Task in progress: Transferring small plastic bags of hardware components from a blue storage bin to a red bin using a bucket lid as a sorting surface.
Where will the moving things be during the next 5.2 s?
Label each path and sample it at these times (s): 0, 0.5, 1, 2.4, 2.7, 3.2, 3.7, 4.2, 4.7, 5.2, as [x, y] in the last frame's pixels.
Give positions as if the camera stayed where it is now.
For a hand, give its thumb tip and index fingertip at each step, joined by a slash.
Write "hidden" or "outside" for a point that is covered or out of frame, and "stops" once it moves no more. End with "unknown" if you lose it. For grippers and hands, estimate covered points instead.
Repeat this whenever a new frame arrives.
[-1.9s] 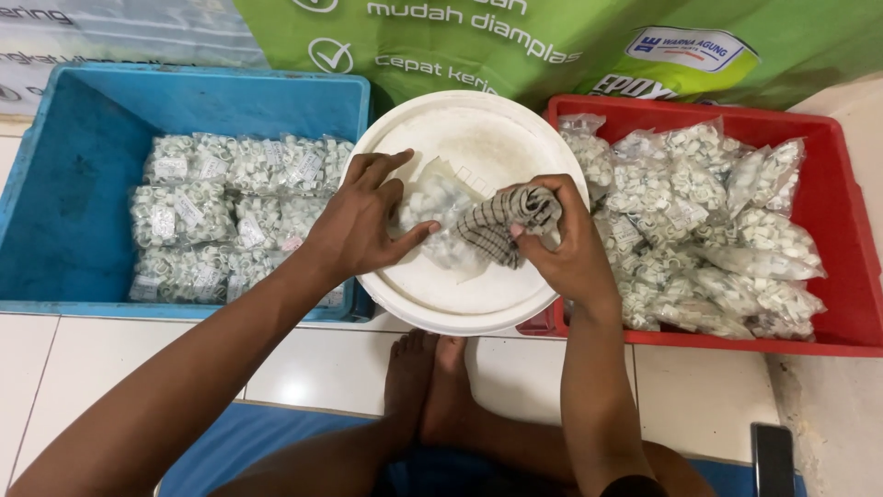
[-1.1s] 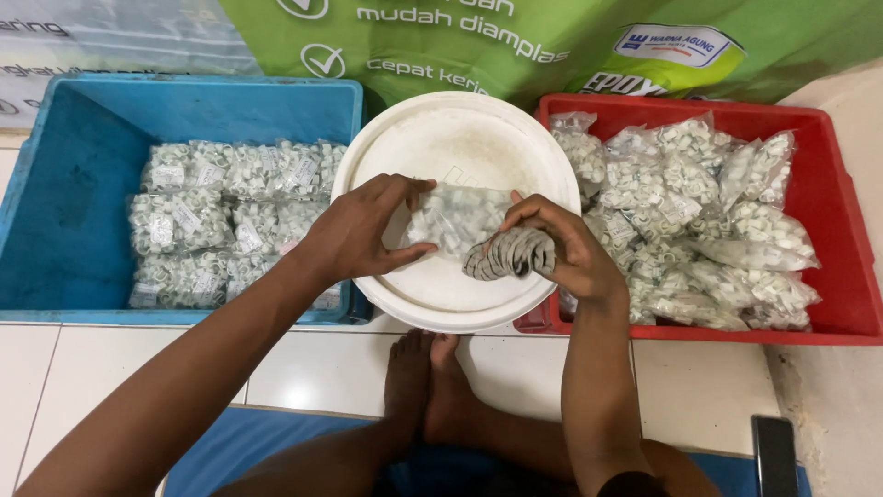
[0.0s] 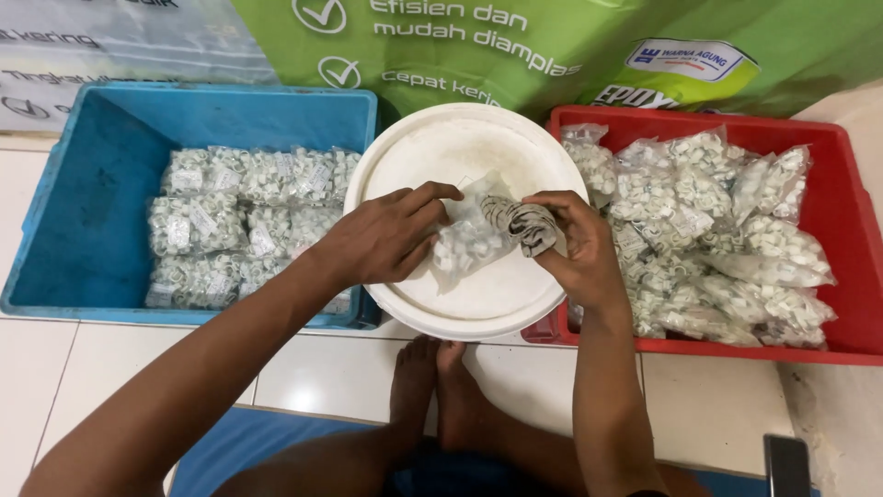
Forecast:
clear plastic bag of white cable clips: [469, 232] [475, 226] [470, 228] [453, 189] [450, 190] [449, 188] [452, 191] [448, 187] stops
checkered cloth rag: [523, 224] [535, 209] [533, 222] [504, 179] [494, 173] [492, 193] [515, 144] [492, 181] stops
left hand: [435, 235]/[442, 226] [460, 231]/[461, 198] [486, 208]/[485, 174] [451, 217]/[430, 149] [450, 234]/[436, 141] [448, 234]/[445, 149] [448, 236]/[447, 150] [449, 232]/[447, 149] stops
right hand: [528, 240]/[534, 196] [542, 222]/[569, 177] [529, 242]/[531, 196] [499, 198]/[482, 167] [498, 184]/[486, 145] [494, 211]/[475, 174] [515, 174]/[523, 125] [503, 192]/[500, 146] [487, 201]/[489, 127] [486, 218]/[485, 126]

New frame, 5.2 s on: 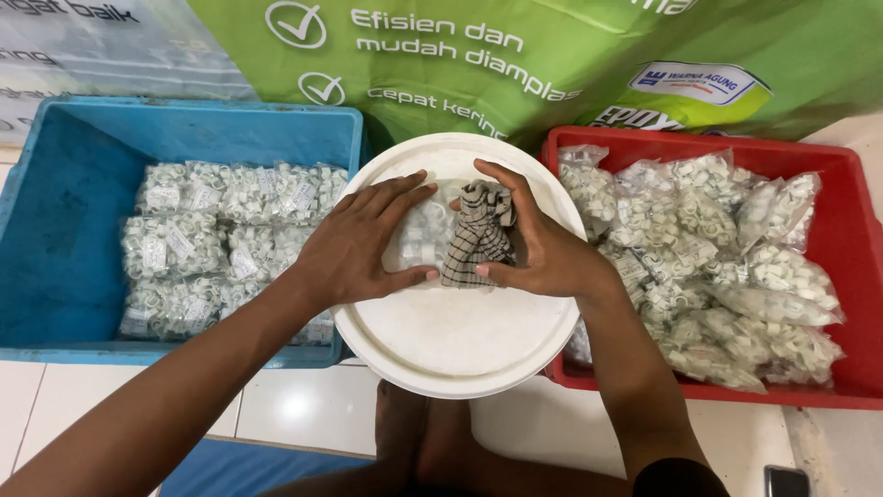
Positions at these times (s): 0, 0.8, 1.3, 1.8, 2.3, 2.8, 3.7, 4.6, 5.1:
clear plastic bag of white cable clips: [433, 232] [445, 232] [444, 225] [433, 276] [439, 273] [446, 262] [440, 276] [448, 267] [447, 266]
checkered cloth rag: [479, 232] [538, 176] [528, 180] [523, 192] [509, 215] [520, 196] [475, 247] [501, 200] [490, 245]
left hand: [438, 276]/[435, 190] [440, 291]/[429, 254] [425, 256]/[411, 251] [422, 187]/[414, 195] [448, 330]/[433, 224] [461, 323]/[442, 221] [465, 322]/[439, 215] [458, 319]/[448, 220] [439, 289]/[451, 220]
right hand: [476, 272]/[475, 172] [535, 177]/[574, 112] [525, 185]/[563, 113] [522, 190]/[559, 114] [490, 240]/[505, 200] [498, 222]/[506, 178] [489, 265]/[470, 223] [507, 219]/[543, 158] [493, 259]/[498, 217]

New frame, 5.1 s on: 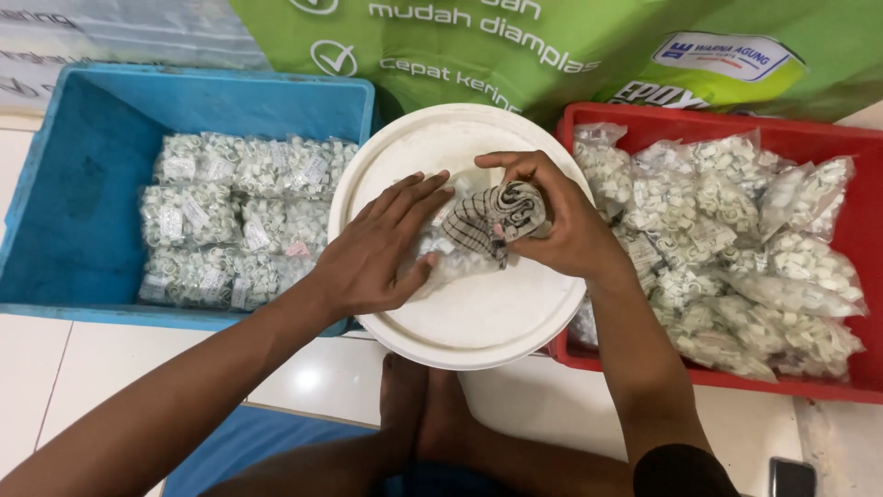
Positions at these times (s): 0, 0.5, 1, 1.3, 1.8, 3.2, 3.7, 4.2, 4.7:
clear plastic bag of white cable clips: [453, 237] [474, 204] [470, 202] [453, 194] [453, 197] [459, 214] [460, 216] [455, 216] [450, 228]
checkered cloth rag: [497, 218] [527, 173] [539, 156] [505, 199] [495, 237] [528, 212] [526, 212] [517, 234] [533, 199]
left hand: [443, 260]/[458, 191] [444, 257]/[457, 190] [448, 243]/[433, 166] [446, 238]/[439, 174] [446, 245]/[437, 180] [436, 246]/[440, 204] [436, 245]/[431, 206] [438, 245]/[429, 228] [426, 267]/[461, 222]
right hand: [499, 233]/[506, 189] [522, 186]/[556, 152] [526, 179]/[559, 121] [506, 223]/[508, 167] [494, 243]/[483, 204] [503, 223]/[512, 194] [508, 227]/[503, 198] [493, 260]/[485, 225] [538, 207]/[510, 180]

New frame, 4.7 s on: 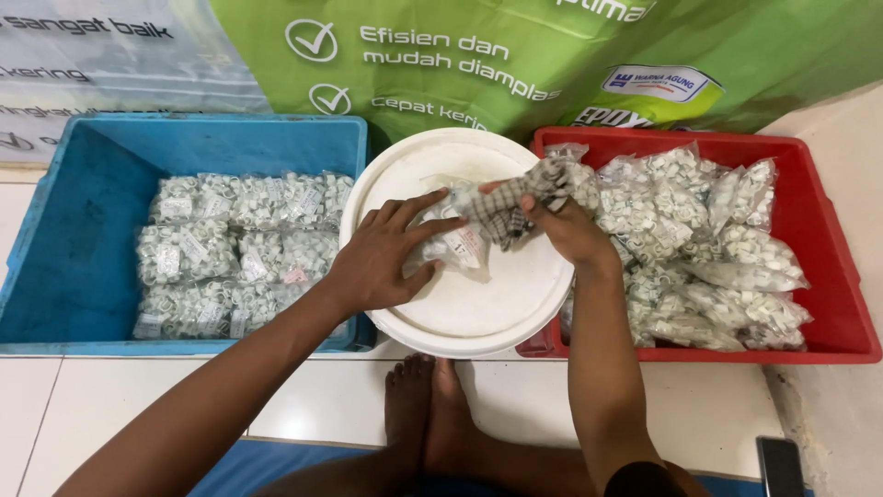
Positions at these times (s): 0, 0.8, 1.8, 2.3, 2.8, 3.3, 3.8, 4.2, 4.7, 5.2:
clear plastic bag of white cable clips: [453, 229] [457, 228] [454, 225] [446, 239] [452, 229] [463, 218] [465, 220] [463, 230] [465, 231] [465, 216]
checkered cloth rag: [519, 202] [506, 240] [498, 255] [490, 205] [506, 216] [469, 280] [444, 299] [458, 307] [505, 317] [444, 291]
left hand: [434, 265]/[461, 224] [428, 259]/[461, 221] [430, 264]/[455, 219] [429, 274]/[456, 218] [425, 274]/[424, 270] [428, 287]/[426, 279] [415, 282]/[410, 274] [413, 278]/[411, 276] [421, 274]/[412, 274] [420, 273]/[407, 265]
right hand: [524, 207]/[498, 189] [496, 265]/[485, 226] [513, 255]/[487, 227] [502, 231]/[497, 186] [490, 231]/[487, 193] [452, 269]/[457, 249] [478, 307]/[438, 282] [494, 319]/[459, 287] [537, 337]/[498, 299] [474, 280]/[437, 270]

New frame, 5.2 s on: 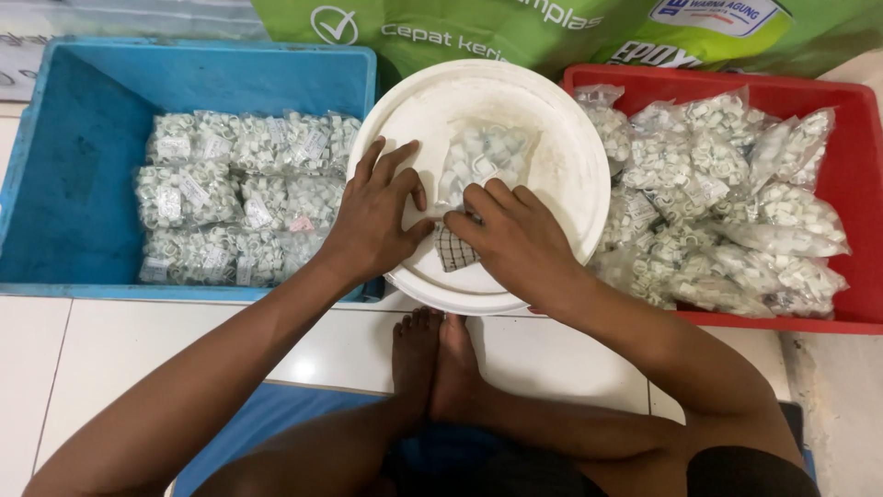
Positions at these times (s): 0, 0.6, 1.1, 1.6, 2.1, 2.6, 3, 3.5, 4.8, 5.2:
clear plastic bag of white cable clips: [486, 163] [483, 173] [486, 175] [487, 165] [484, 175] [497, 172] [500, 187] [501, 176] [488, 172] [488, 174]
checkered cloth rag: [458, 244] [492, 261] [527, 269] [457, 240] [531, 262] [487, 222] [486, 276] [497, 235] [583, 125] [539, 133]
left hand: [434, 224]/[419, 215] [439, 224]/[418, 219] [440, 223]/[417, 217] [432, 227]/[413, 218] [439, 222]/[427, 174] [435, 228]/[464, 193] [439, 223]/[471, 189] [438, 224]/[469, 189] [488, 215]/[482, 124] [493, 227]/[483, 118]
right hand: [491, 234]/[452, 222] [518, 261]/[492, 234] [562, 297]/[523, 249] [490, 253]/[456, 217] [553, 285]/[525, 241] [507, 247]/[486, 201] [509, 291]/[467, 260] [498, 260]/[496, 205] [569, 170]/[583, 114] [523, 162]/[517, 113]

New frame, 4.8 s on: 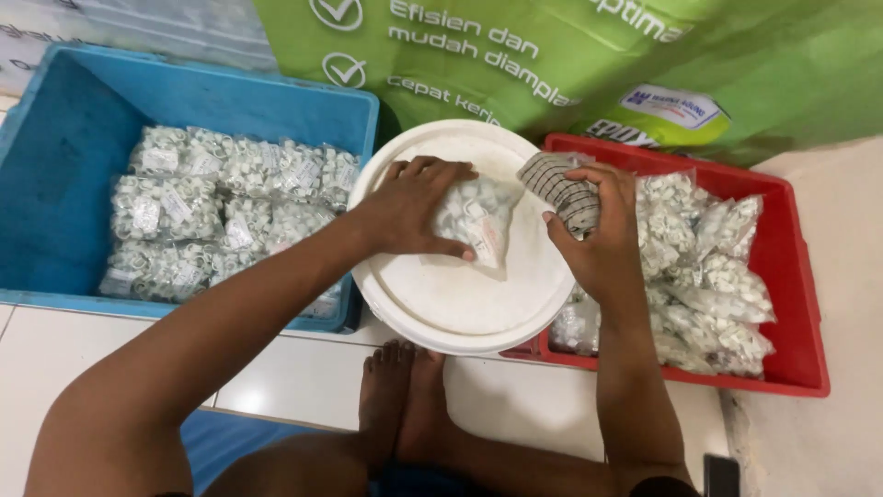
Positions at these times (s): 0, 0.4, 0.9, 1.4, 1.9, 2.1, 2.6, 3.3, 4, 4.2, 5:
checkered cloth rag: [561, 191] [524, 193] [476, 192] [462, 169] [489, 166] [514, 128] [507, 185] [541, 155] [537, 161] [512, 200] [560, 163]
left hand: [473, 259]/[473, 178] [477, 271]/[475, 172] [471, 268]/[465, 174] [478, 264]/[455, 176] [477, 263]/[461, 170] [479, 261]/[465, 165] [477, 260]/[472, 170] [474, 255]/[483, 182] [473, 254]/[482, 184] [472, 254]/[481, 183] [475, 246]/[478, 174]
right hand: [547, 227]/[562, 181] [508, 216]/[506, 173] [475, 217]/[463, 174] [457, 193]/[461, 152] [474, 181]/[486, 154] [489, 155]/[515, 116] [507, 199]/[506, 161] [526, 167]/[548, 126] [517, 184]/[529, 147] [496, 214]/[496, 174] [534, 175]/[549, 145]

